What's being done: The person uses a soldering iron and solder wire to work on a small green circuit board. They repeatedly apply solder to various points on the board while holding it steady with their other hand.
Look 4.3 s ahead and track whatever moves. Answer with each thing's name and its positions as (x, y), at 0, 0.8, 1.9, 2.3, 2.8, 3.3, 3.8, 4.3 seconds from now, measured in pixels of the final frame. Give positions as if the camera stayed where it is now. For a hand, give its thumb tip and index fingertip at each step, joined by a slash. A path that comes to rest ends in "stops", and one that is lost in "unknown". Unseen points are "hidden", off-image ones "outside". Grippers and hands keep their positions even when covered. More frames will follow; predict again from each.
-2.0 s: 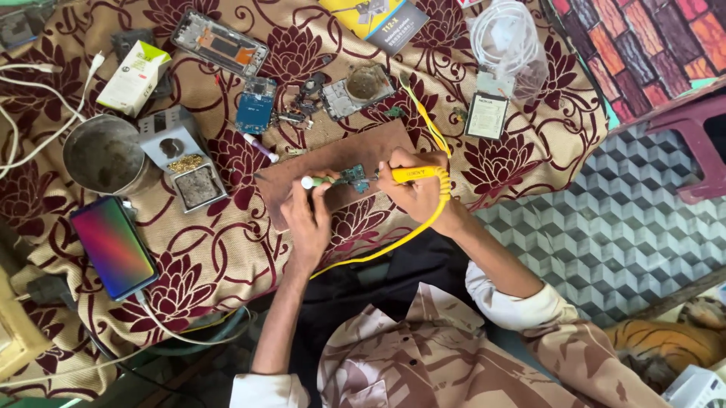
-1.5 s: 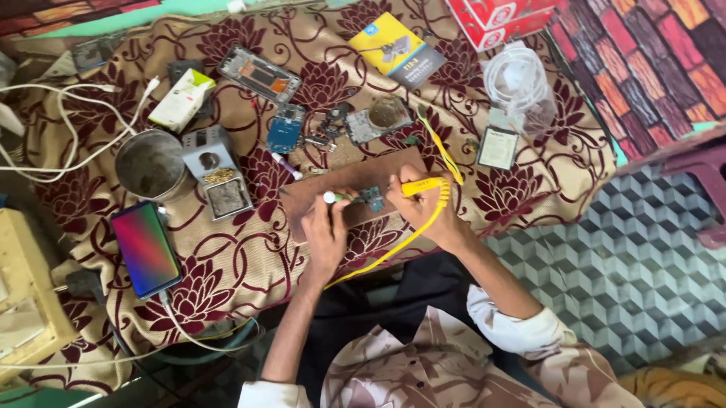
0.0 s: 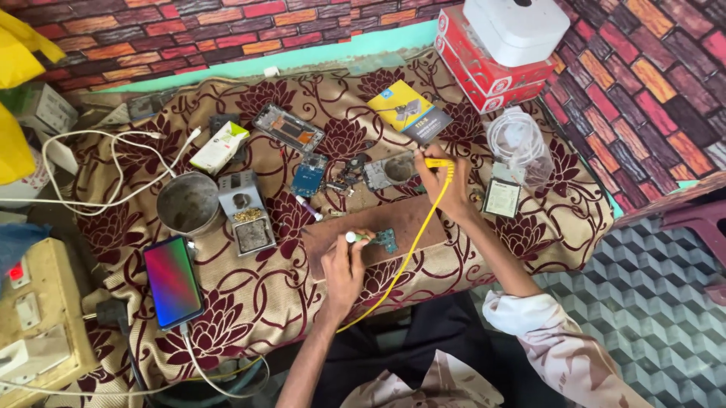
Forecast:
yellow soldering iron: (431, 163) (454, 249) (447, 260) (448, 259) (447, 259) (446, 261) (449, 253) (455, 243)
green screwdriver with white cap: (356, 237) (346, 246) (346, 254) (345, 254) (346, 254) (347, 254) (348, 250) (348, 246)
left hand: (359, 239)/(364, 236) (350, 246)/(354, 242) (350, 254)/(353, 251) (349, 253)/(352, 251) (350, 254)/(353, 254) (351, 253)/(354, 251) (353, 249)/(357, 248) (350, 248)/(356, 245)
right hand: (418, 152)/(427, 165) (464, 244)/(453, 243) (456, 253)/(445, 256) (455, 252)/(444, 255) (455, 253)/(444, 255) (449, 253)/(443, 254) (460, 247)/(449, 248) (469, 238)/(455, 238)

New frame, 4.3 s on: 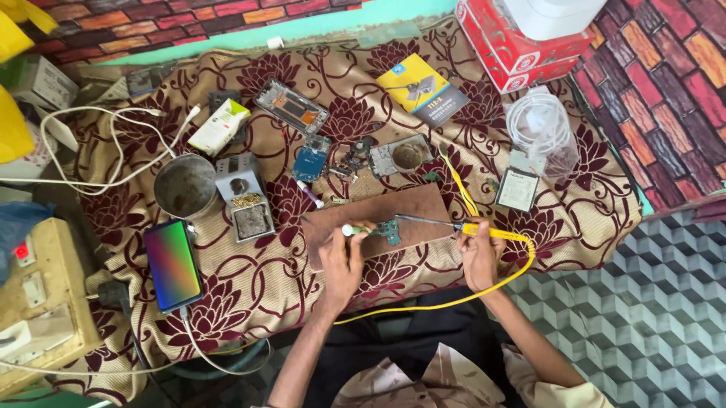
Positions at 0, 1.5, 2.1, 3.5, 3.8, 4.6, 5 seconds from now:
yellow soldering iron: (468, 229) (466, 232) (463, 232) (458, 230) (459, 231) (459, 240) (460, 245)
right hand: (484, 225)/(469, 224) (479, 224)/(465, 226) (477, 225)/(462, 225) (469, 224)/(455, 221) (469, 225)/(456, 223) (471, 236)/(458, 234) (468, 238)/(457, 241)

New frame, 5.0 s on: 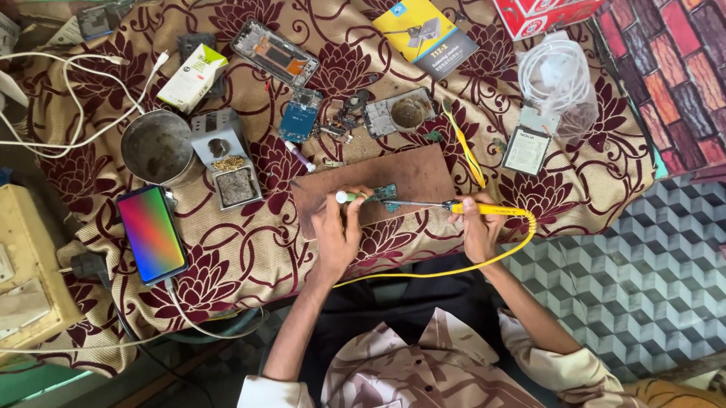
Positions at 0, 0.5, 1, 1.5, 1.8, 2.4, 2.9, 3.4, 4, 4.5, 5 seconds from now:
yellow soldering iron: (459, 207) (458, 199) (435, 205) (476, 114) (468, 82) (454, 63) (478, 118) (468, 195) (457, 203) stops
green screwdriver with white cap: (349, 197) (353, 195) (354, 191) (353, 191) (358, 191) (361, 182) (354, 183) (345, 190) stops
left hand: (357, 197)/(356, 196) (359, 195)/(359, 192) (357, 193)/(359, 189) (359, 191)/(362, 188) (363, 192)/(365, 189) (365, 184)/(368, 183) (358, 185)/(361, 181) (351, 190)/(354, 188) stops
right hand: (468, 200)/(456, 203) (457, 192)/(455, 199) (410, 190)/(432, 206) (480, 96)/(475, 116) (452, 68)/(461, 89) (434, 63)/(446, 77) (488, 122)/(479, 111) (483, 184)/(467, 189) (471, 194)/(455, 194) stops

